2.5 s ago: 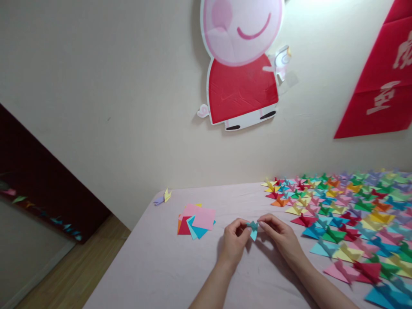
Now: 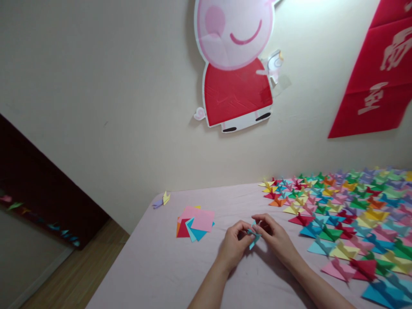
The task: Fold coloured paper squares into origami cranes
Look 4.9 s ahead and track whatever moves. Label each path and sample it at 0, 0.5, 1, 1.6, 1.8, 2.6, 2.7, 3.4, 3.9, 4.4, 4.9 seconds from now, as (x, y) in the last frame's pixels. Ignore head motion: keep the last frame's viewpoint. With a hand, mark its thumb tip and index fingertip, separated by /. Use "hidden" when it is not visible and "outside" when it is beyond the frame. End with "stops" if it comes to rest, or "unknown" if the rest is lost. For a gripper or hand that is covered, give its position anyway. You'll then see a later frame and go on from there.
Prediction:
light blue origami crane: (254, 238) (256, 240) (255, 238) (254, 233) (253, 230) (253, 232) (253, 233) (252, 230) (247, 230) stops
left hand: (257, 235)/(255, 235) (259, 238)/(256, 238) (258, 235)/(255, 235) (255, 233)/(254, 234) (252, 233)/(253, 233) (252, 236)/(250, 228) (253, 235)/(252, 231) (251, 237)/(251, 233) (249, 229)/(244, 227) stops
right hand: (254, 226)/(253, 221) (255, 229)/(259, 235) (255, 227)/(256, 228) (257, 224)/(258, 222) (258, 222)/(258, 225) (253, 227)/(260, 235) (253, 228)/(260, 236) (263, 223)/(258, 220) (257, 232)/(246, 223) (254, 236)/(242, 227) (261, 234)/(250, 220)

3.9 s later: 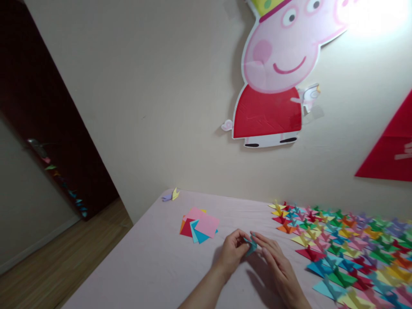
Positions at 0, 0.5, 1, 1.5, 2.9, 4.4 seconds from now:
light blue origami crane: (252, 245) (248, 247) (250, 244) (256, 257) (260, 242) (259, 244)
left hand: (254, 246)/(249, 242) (252, 243)/(247, 243) (253, 245)/(247, 244) (255, 258)/(255, 256) (257, 254)/(258, 253) (258, 247)/(259, 254)
right hand: (261, 251)/(251, 239) (257, 254)/(246, 242) (266, 254)/(257, 237) (261, 248)/(261, 256) (263, 244)/(264, 251) (259, 245)/(260, 253)

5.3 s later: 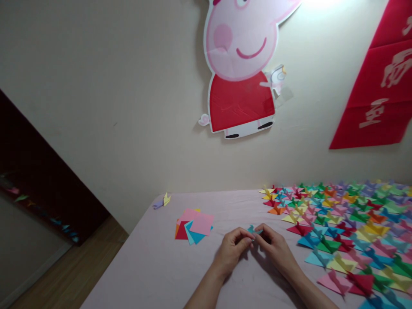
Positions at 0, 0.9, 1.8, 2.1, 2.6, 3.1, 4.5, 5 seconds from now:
light blue origami crane: (253, 231) (253, 232) (253, 231) (253, 231) (253, 231) (252, 231) (251, 243) (252, 244)

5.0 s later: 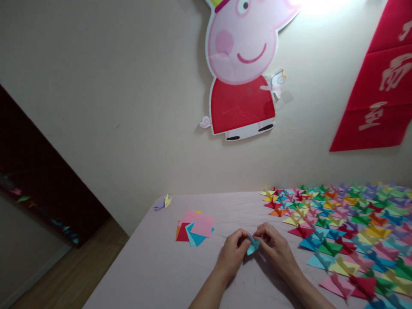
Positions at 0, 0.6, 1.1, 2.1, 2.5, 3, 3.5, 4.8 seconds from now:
light blue origami crane: (253, 245) (253, 246) (251, 240) (250, 240) (252, 240) (254, 247) (252, 244) (248, 237)
right hand: (255, 237)/(257, 242) (258, 237)/(257, 242) (260, 229)/(257, 230) (252, 237)/(255, 243) (260, 228)/(260, 236) (256, 236)/(260, 244) (256, 234)/(257, 238) (251, 237)/(254, 242)

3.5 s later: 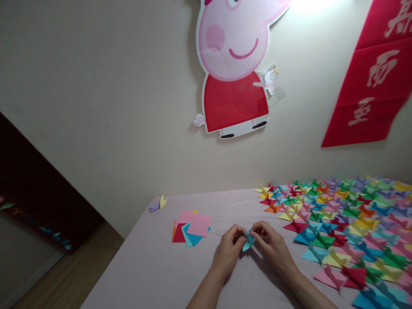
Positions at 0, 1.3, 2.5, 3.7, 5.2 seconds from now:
light blue origami crane: (248, 241) (245, 235) (249, 229) (250, 230) (249, 237)

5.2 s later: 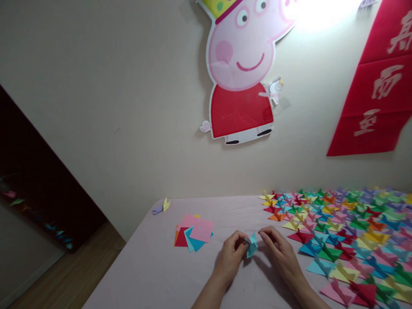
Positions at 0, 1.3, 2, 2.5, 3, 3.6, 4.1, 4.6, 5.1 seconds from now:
right hand: (260, 235)/(259, 240) (255, 238)/(259, 246) (258, 241)/(257, 243) (254, 243)/(256, 250) (258, 236)/(253, 241) (251, 242)/(253, 249) stops

